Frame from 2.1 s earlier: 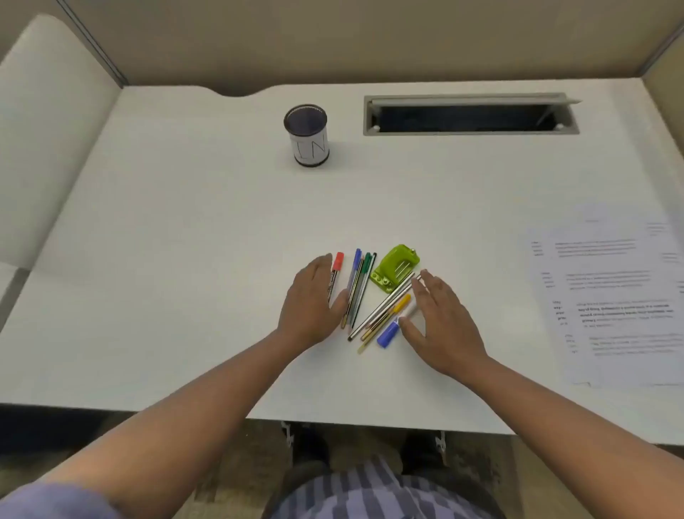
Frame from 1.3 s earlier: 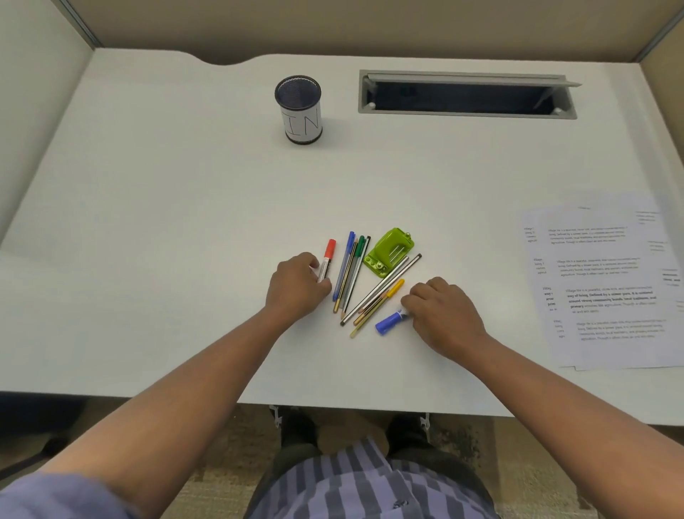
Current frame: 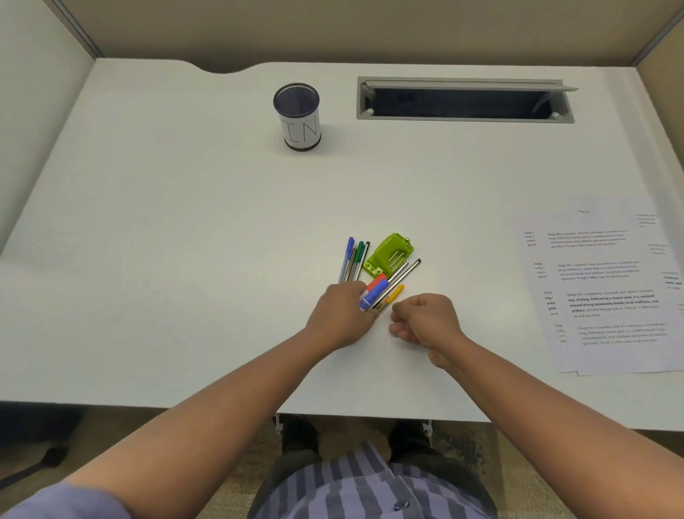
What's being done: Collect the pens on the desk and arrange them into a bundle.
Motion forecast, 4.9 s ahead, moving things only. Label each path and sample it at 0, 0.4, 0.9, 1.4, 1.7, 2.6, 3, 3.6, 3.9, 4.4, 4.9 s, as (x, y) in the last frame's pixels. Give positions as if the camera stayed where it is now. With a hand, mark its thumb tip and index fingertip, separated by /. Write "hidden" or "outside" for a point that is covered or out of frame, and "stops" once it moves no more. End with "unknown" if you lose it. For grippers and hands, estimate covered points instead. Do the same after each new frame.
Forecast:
bunch of colored pens and pencils: (370, 285) (376, 290) (379, 289) (381, 295) (386, 296) (372, 291) (359, 293) (347, 283) (340, 282) (306, 283) (331, 277)
left hand: (378, 305)/(366, 302) (375, 309)/(374, 308) (386, 303)/(381, 311) (388, 313)/(381, 318) (392, 316)/(387, 320) (372, 260)/(395, 268) (343, 252)/(382, 266) (319, 245)/(377, 257) (325, 242)/(370, 264) (331, 272)/(328, 267) (336, 285)/(336, 282)
right hand: (396, 311)/(396, 315) (384, 312)/(388, 313) (390, 308)/(389, 308) (401, 306)/(390, 301) (409, 293)/(401, 289) (376, 271)/(367, 276) (360, 286)/(354, 284) (352, 281)/(343, 263) (350, 289)/(339, 267) (369, 287)/(364, 275) (352, 294)/(346, 293)

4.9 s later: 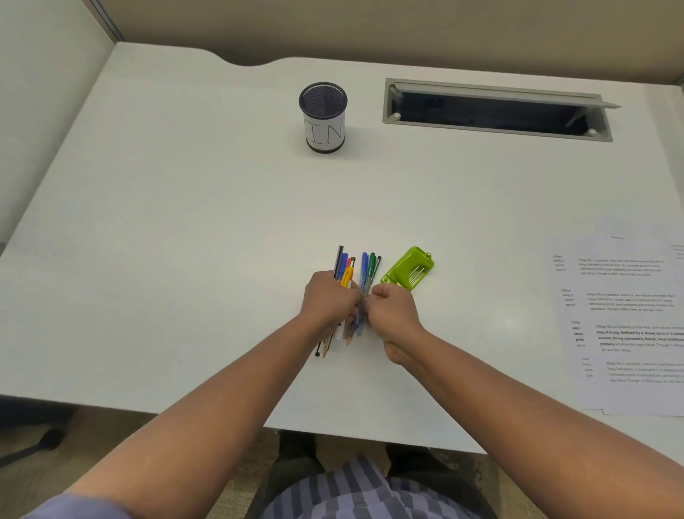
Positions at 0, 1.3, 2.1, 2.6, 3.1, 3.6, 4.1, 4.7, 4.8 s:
bunch of colored pens and pencils: (348, 291) (338, 289) (311, 283) (292, 273) (280, 262) (295, 263) (257, 256) (129, 247) (118, 243)
left hand: (352, 298)/(353, 295) (315, 241)/(349, 266) (319, 251)/(324, 265) (309, 240)/(303, 248) (320, 248)/(297, 231) (335, 250)/(307, 241) (285, 254)/(278, 239) (123, 259)/(120, 243) (111, 258)/(110, 239)
right hand: (370, 310)/(363, 308) (348, 272)/(337, 265) (337, 276)/(326, 270) (337, 265)/(322, 263) (323, 255)/(296, 243) (310, 244)/(295, 244) (269, 258)/(258, 251) (148, 213)/(156, 183) (126, 222)/(117, 183)

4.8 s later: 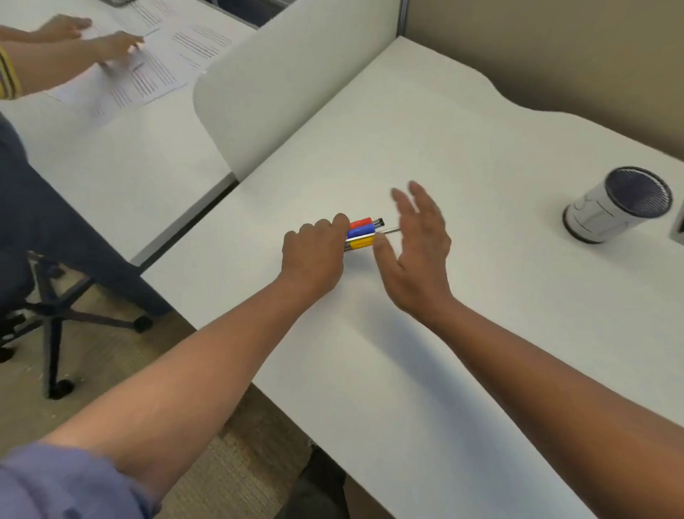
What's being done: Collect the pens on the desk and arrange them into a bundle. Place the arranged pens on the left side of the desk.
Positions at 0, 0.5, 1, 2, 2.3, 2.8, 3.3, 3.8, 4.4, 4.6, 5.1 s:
bunch of colored pens and pencils: (342, 237) (327, 223) (326, 241) (324, 246) (319, 243) stops
green hole punch: (661, 451) (661, 451) (661, 451) (661, 451) (661, 451) (661, 451) (661, 451) (676, 450) outside outside outside
left hand: (327, 246)/(334, 227) (343, 238)/(315, 212) (330, 249)/(318, 213) (336, 268)/(318, 217) (354, 269)/(342, 216) (556, 367)/(550, 303) outside/(634, 432) (678, 483)/(657, 452) outside outside outside
right hand: (383, 233)/(397, 191) (347, 231)/(339, 213) (345, 244)/(340, 222) (339, 257)/(339, 220) (360, 262)/(369, 218) (581, 375)/(590, 326) outside outside outside outside outside

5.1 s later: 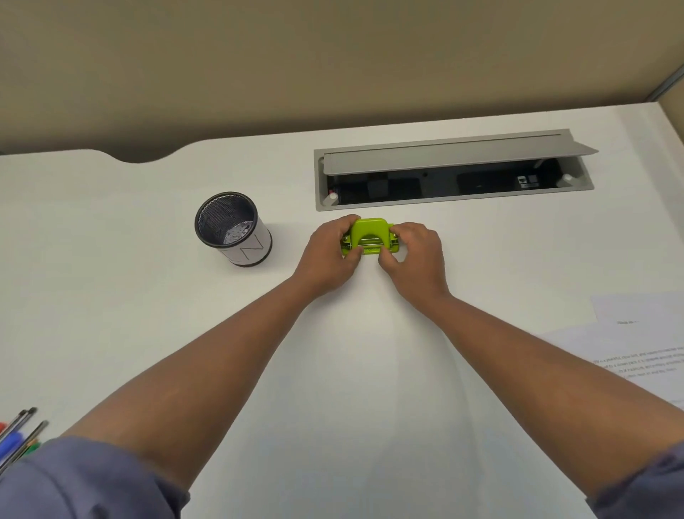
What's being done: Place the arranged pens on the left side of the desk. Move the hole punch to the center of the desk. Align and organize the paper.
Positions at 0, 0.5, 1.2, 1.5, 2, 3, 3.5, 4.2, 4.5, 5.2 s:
stack of printed paper sheets: (636, 358) (636, 358) (636, 358) (587, 390) (568, 383) (347, 388) (343, 391) (345, 389) (335, 391) (345, 377)
left hand: (361, 249)/(355, 219) (366, 276)/(352, 227) (514, 443)/(516, 386) (620, 501)/(600, 416) (605, 497)/(583, 408) (280, 506)/(272, 416) (270, 466)/(261, 453) (292, 473)/(263, 447) (292, 473)/(264, 446) (296, 466)/(247, 423)
right hand: (385, 251)/(392, 233) (382, 271)/(410, 229) (575, 413)/(603, 375) (680, 448)/outside (666, 450)/outside (373, 471)/(405, 406) (395, 432)/(417, 410) (362, 447)/(388, 418) (341, 463)/(362, 431) (386, 439)/(368, 429)

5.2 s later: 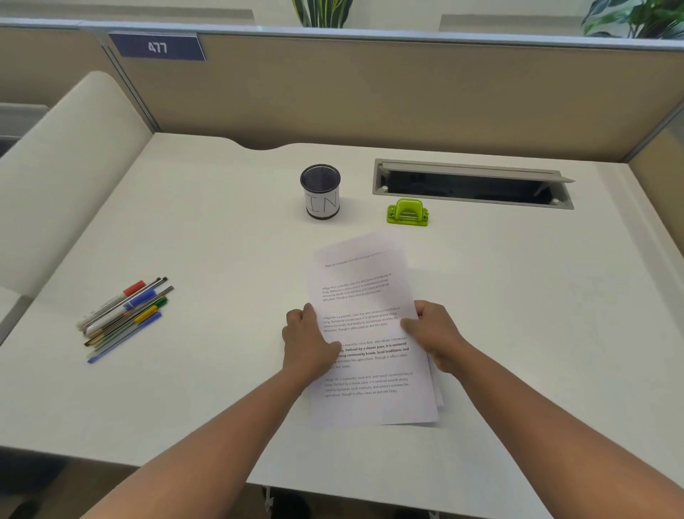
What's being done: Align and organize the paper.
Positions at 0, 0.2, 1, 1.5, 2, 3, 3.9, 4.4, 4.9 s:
stack of printed paper sheets: (369, 330) (370, 304) (400, 263) (400, 269) (405, 265) (410, 266) (379, 238) (403, 254) (393, 271)
left hand: (340, 339)/(308, 309) (342, 297)/(306, 277) (351, 261)/(354, 247) (348, 271)/(362, 259) (350, 276)/(363, 270) (360, 282)/(369, 278) (362, 276)/(361, 265) (316, 261)/(287, 247) (331, 269)/(333, 258)
right hand: (407, 325)/(395, 315) (413, 305)/(404, 295) (436, 273)/(433, 261) (434, 282)/(425, 270) (435, 287)/(424, 271) (435, 306)/(427, 291) (411, 299)/(415, 282) (454, 296)/(450, 283) (456, 297)/(449, 287)

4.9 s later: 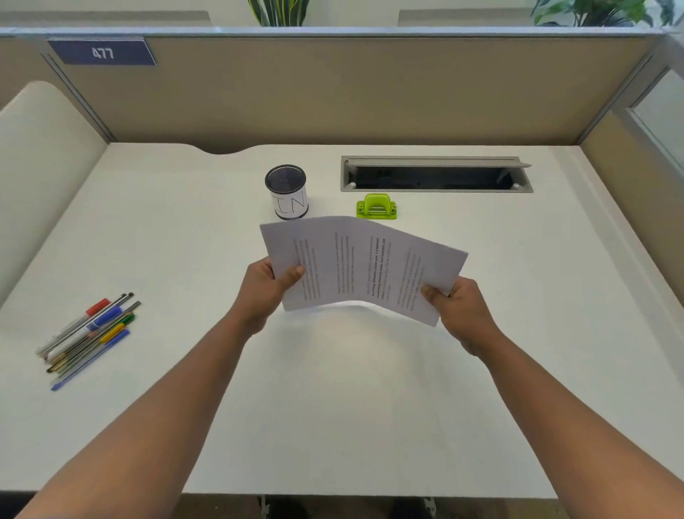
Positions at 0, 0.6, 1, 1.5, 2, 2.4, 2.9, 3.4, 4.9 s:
stack of printed paper sheets: (361, 265) (368, 266) (364, 261) (363, 265) (369, 272) (369, 264) (383, 248) (367, 256) (337, 241)
left hand: (301, 269)/(303, 258) (324, 295)/(329, 291) (321, 299)/(328, 297) (315, 300)/(321, 296) (311, 290)/(315, 285) (329, 303)/(328, 291) (321, 289)/(264, 267) (324, 268)/(332, 257) (315, 279)/(324, 271)
right hand: (425, 286)/(417, 276) (413, 309)/(408, 312) (414, 316)/(414, 326) (413, 323)/(413, 325) (433, 288)/(434, 287) (395, 302)/(394, 287) (406, 284)/(399, 272) (406, 282)/(394, 272) (403, 302)/(399, 286)

